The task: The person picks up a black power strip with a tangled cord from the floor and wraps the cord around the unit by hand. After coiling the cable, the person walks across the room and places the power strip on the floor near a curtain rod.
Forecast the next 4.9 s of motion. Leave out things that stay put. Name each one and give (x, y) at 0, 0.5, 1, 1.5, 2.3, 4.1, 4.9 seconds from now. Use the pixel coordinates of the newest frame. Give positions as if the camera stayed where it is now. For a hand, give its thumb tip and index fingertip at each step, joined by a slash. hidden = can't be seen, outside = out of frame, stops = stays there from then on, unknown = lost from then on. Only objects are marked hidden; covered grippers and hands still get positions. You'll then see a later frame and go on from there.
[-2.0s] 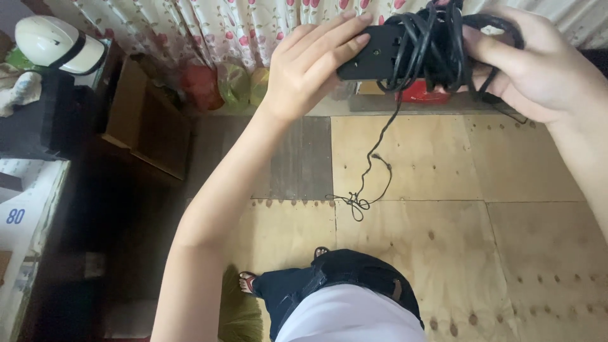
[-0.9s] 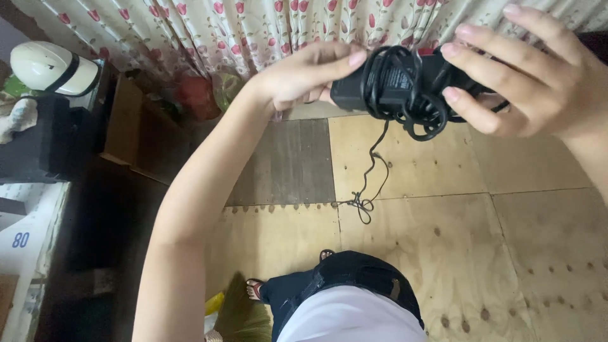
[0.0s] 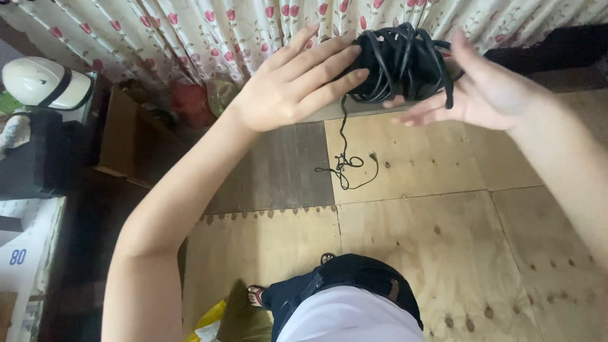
black power strip with tangled cord: (397, 65) (371, 56) (387, 42) (377, 78) (348, 46) (370, 9) (368, 29)
left hand: (343, 73)/(362, 69) (333, 75)/(337, 75) (310, 69)/(328, 37) (318, 48)/(333, 73) (299, 74)/(297, 33) outside (306, 59)/(320, 49)
right hand: (458, 33)/(392, 71) (424, 60)/(376, 58) (400, 78)/(418, 21) (396, 72)/(404, 71) (434, 14)/(365, 64) (419, 16)/(426, 1) outside

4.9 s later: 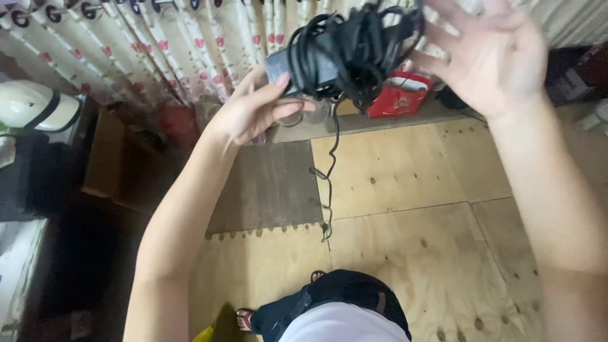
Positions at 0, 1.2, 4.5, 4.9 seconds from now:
black power strip with tangled cord: (340, 55) (335, 87) (285, 50) (299, 62)
left hand: (287, 81)/(300, 72) (290, 83)/(314, 89) (223, 61)/(205, 23) (251, 69)/(282, 97)
right hand: (476, 23)/outside (352, 97)/(341, 49) (309, 62)/(275, 24) (292, 67)/(296, 60)

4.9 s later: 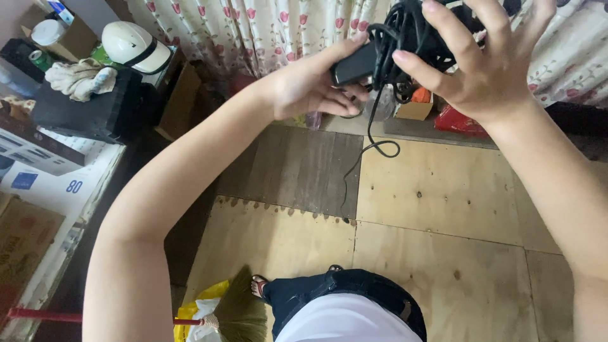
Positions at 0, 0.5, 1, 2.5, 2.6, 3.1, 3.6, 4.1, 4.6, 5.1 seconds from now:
black power strip with tangled cord: (404, 46) (409, 57) (343, 35) (334, 41) (334, 42) (376, 73) (324, 64) (320, 61) (336, 64) (348, 107)
left hand: (357, 41)/(371, 79) (375, 95)/(387, 87) (344, 67)/(347, 70) (336, 78)/(304, 53) (340, 82)/(322, 68) (345, 127)/(353, 70) (298, 116)/(305, 55) (298, 118)/(299, 65) (312, 117)/(320, 64) (317, 140)/(309, 95)
right hand: (391, 50)/(402, 42) (400, 77)/(415, 42) outside (483, 21)/(478, 15) (488, 19)/(475, 24) (394, 78)/(380, 78) (508, 84)/(404, 63) outside/(521, 164) outside/(563, 185) (420, 68)/(371, 54)

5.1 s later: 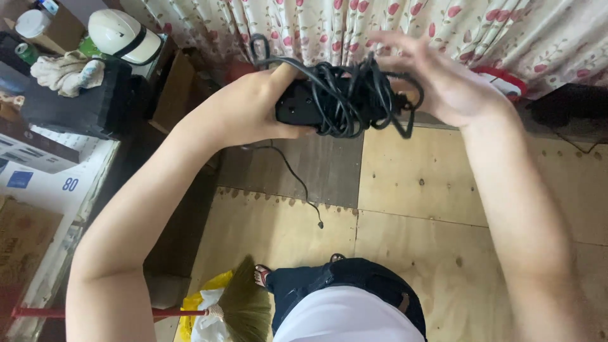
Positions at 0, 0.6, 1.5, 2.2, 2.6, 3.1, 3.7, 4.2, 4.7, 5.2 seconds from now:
black power strip with tangled cord: (342, 101) (340, 103) (385, 58) (355, 80) (360, 80) (388, 73) (401, 34) outside outside outside
left hand: (309, 137)/(300, 88) (289, 105)/(299, 68) (285, 48)/(325, 28) (311, 57)/(317, 61) (324, 76)/(323, 61) (355, 109)/(350, 71) (362, 57)/(369, 28) outside outside outside
right hand: (419, 57)/(367, 41) (360, 115)/(341, 71) (371, 99)/(436, 6) (368, 140)/(384, 41) (435, 56)/(389, 45) (447, 80)/(411, 32) (408, 70)/(414, 15) (426, 16)/outside (519, 4)/outside outside

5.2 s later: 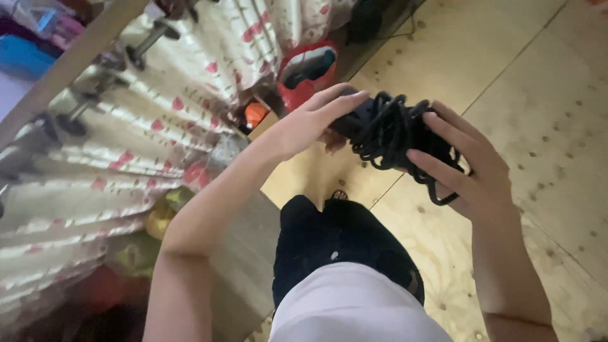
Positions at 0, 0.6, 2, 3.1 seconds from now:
black power strip with tangled cord: (397, 135) (413, 6) outside outside
left hand: (361, 101)/(365, 110) outside outside outside
right hand: (421, 169)/(409, 151) (436, 60)/outside (332, 2)/outside (350, 80)/(408, 8)

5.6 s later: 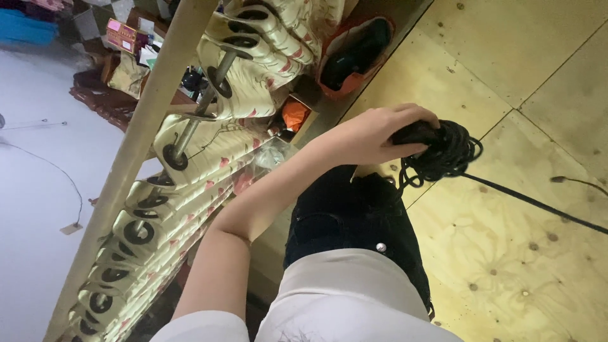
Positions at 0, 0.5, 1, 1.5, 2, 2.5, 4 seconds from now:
black power strip with tangled cord: (437, 148) (435, 180) (472, 223) (531, 116) (602, 139) (555, 269) outside
left hand: (423, 149)/(437, 124) (427, 173)/(436, 149) (445, 184)/(465, 173) (454, 113)/(472, 89) (558, 131)/(576, 100) (566, 205)/(583, 200) unknown

